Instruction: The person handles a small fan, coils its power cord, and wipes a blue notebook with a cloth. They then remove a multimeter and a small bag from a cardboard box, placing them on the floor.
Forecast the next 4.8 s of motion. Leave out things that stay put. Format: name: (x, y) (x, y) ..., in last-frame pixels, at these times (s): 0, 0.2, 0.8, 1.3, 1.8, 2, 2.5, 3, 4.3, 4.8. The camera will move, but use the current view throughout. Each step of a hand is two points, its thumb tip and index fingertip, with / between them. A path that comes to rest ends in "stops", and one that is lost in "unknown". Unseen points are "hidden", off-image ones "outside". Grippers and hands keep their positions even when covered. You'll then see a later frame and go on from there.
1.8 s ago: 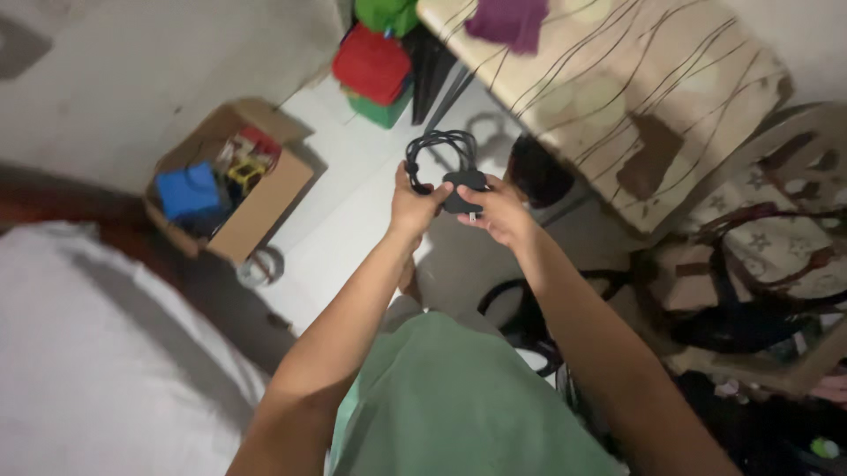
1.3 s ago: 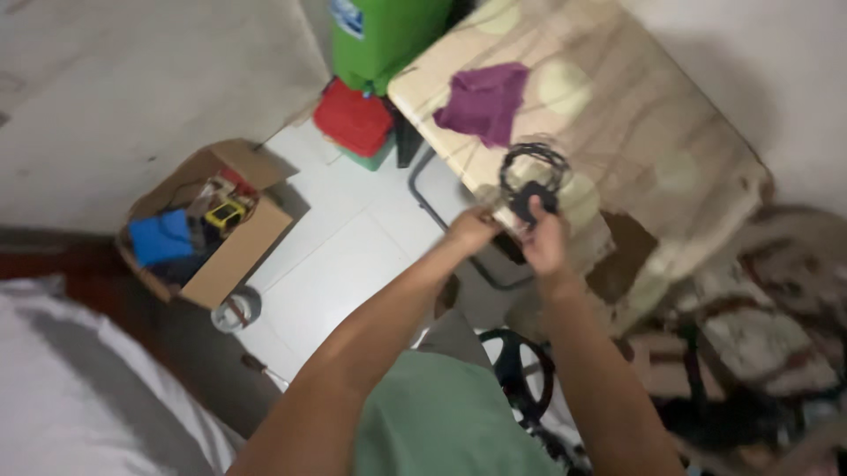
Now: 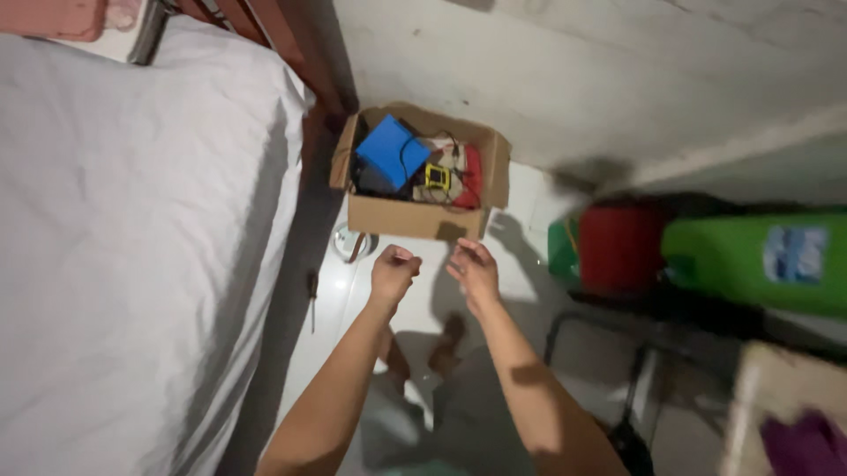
blue vented box with red and black leads: (393, 151) (393, 151) (417, 140) (409, 147) (418, 153) (416, 153) (441, 217) (443, 258) stops
left hand: (416, 258)/(411, 261) (413, 210)/(412, 210) (417, 159)/(404, 162) (414, 168)/(387, 167) (408, 166)/(394, 171) (404, 167)/(398, 170) (419, 227)/(410, 214) (425, 270)/(417, 264) (428, 270)/(404, 269) (432, 271)/(404, 268)
right hand: (457, 255)/(458, 242) (442, 209)/(442, 201) (443, 171)/(444, 163) (434, 146)/(440, 135) (435, 158)/(432, 156) (433, 163)/(435, 147) (469, 218)/(458, 192) (462, 267)/(456, 258) (453, 261)/(445, 257) (457, 263)/(452, 258)

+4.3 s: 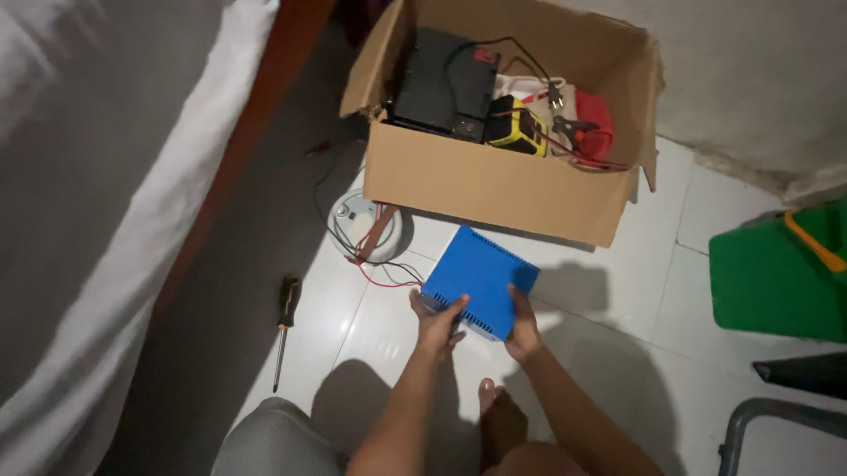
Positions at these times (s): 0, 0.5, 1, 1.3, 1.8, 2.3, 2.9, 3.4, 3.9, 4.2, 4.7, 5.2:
blue vented box with red and black leads: (479, 282) (490, 286) (517, 303) stops
purple cloth: hidden hidden hidden hidden hidden hidden outside (527, 308) (505, 321) (489, 308) (479, 310) (491, 313)
left hand: (465, 300)/(421, 293) (470, 303)/(421, 292) (677, 337)/(658, 318) outside unknown
right hand: (512, 289)/(496, 282) (520, 294)/(508, 285) (697, 384)/(735, 363) outside unknown

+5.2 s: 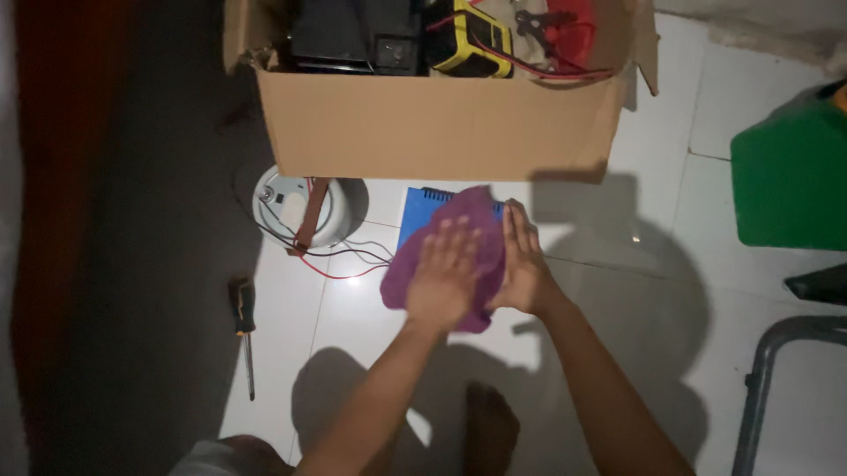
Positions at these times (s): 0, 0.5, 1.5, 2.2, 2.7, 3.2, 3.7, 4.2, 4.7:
blue vented box with red and black leads: (451, 241) (460, 248) (432, 267) (455, 261) (451, 275) (468, 278) (479, 249) (473, 263) (432, 258)
purple cloth: (447, 262) (440, 296) (356, 292) (434, 284) (429, 271) (362, 250) (425, 259) (333, 377) (333, 377)
left hand: (479, 267)/(475, 226) (444, 314)/(446, 292) (374, 293)/(385, 282) (474, 295)/(459, 263) (459, 248)/(442, 248) (331, 219)/(329, 203) (448, 288)/(443, 263) (390, 267)/(375, 258) (399, 271)/(377, 233)
right hand: (483, 310)/(511, 207) (486, 313)/(504, 217) (470, 299)/(488, 241) (469, 297)/(531, 242) (453, 321)/(537, 252) (476, 291)/(533, 231) (537, 268)/(506, 259) (526, 278)/(509, 275) (475, 288)/(476, 269)

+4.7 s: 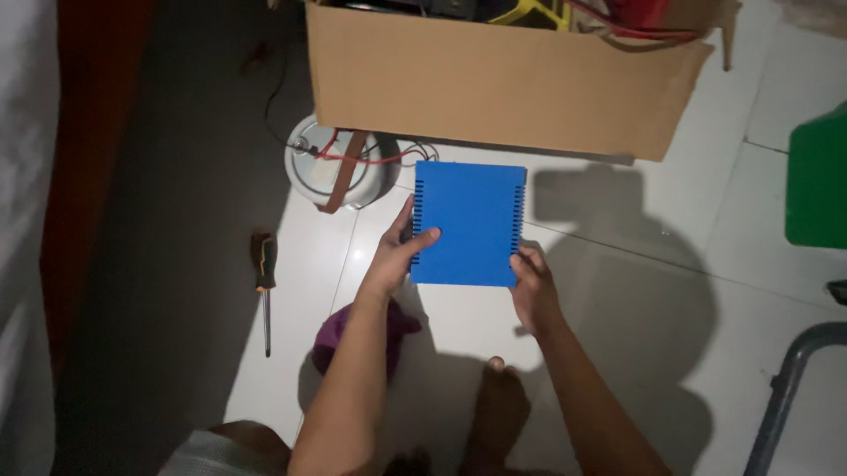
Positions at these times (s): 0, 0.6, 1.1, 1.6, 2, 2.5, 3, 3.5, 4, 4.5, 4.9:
blue vented box with red and black leads: (468, 223) (462, 224) (447, 223) (447, 223) (447, 223) (447, 223) (447, 223) (447, 223) (479, 243) (632, 276) (669, 277)
left hand: (436, 234)/(414, 199) (428, 230)/(412, 199) (310, 173)/(303, 190) (341, 129)/(338, 133) (289, 121)/(272, 100) (308, 133)/(325, 127) (373, 153)/(378, 144) (405, 194)/(391, 202) (461, 256)/(427, 228) (604, 285)/(569, 234) (644, 289)/(613, 237)
right hand: (509, 255)/(509, 239) (496, 260)/(496, 237) (454, 207)/(453, 182) (325, 122)/(305, 103) (326, 110)/(322, 110) (228, 23)/(230, 69) outside (593, 233)/(574, 234) (540, 226)/(524, 224) (693, 290)/(668, 279) (727, 293)/(701, 280)

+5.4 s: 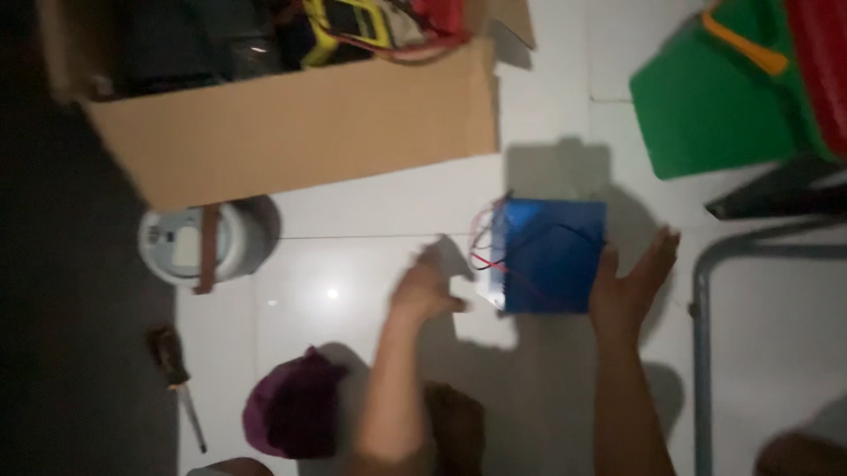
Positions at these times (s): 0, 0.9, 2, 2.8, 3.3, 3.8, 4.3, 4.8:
yellow and black battery charger with cables: (344, 26) outside (315, 244) (269, 278) (285, 265) (313, 265) (252, 319) (281, 258)
left hand: (466, 304)/(449, 246) outside (341, 263)/(327, 213) (320, 268)/(312, 256) (339, 251)/(297, 251) (347, 253)/(311, 265) (346, 239)/(279, 182) (400, 288)/(367, 259)
right hand: (605, 243)/(653, 228) outside (437, 176)/(447, 149) outside (451, 225)/(438, 234) (409, 255)/(401, 263) (397, 265)/(390, 266) (429, 280)/(416, 287)

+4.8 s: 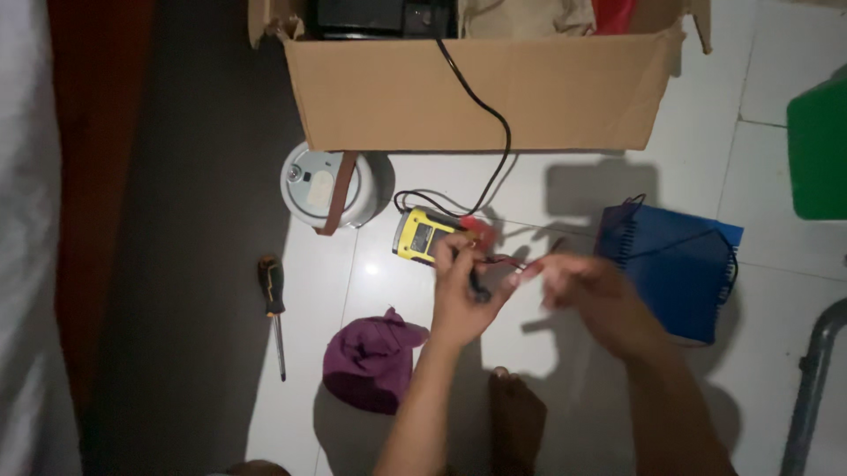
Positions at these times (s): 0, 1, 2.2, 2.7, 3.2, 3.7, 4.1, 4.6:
yellow and black battery charger with cables: (434, 239) (430, 255) (455, 278) (448, 271) (418, 273) (435, 276) (436, 261) (532, 273)
left hand: (513, 280)/(489, 251) (471, 121)/(432, 104) (481, 233)/(469, 240) (473, 220)/(456, 215) (468, 234)/(462, 239) (400, 281)/(422, 289) (444, 256)/(415, 255) (538, 289)/(504, 258)
right hand: (545, 274)/(527, 281) (441, 259)/(439, 247) (655, 120)/(627, 166) (501, 205)/(510, 214) (463, 201)/(465, 204) (417, 250)/(445, 237) (445, 243)/(458, 226) (542, 281)/(579, 261)

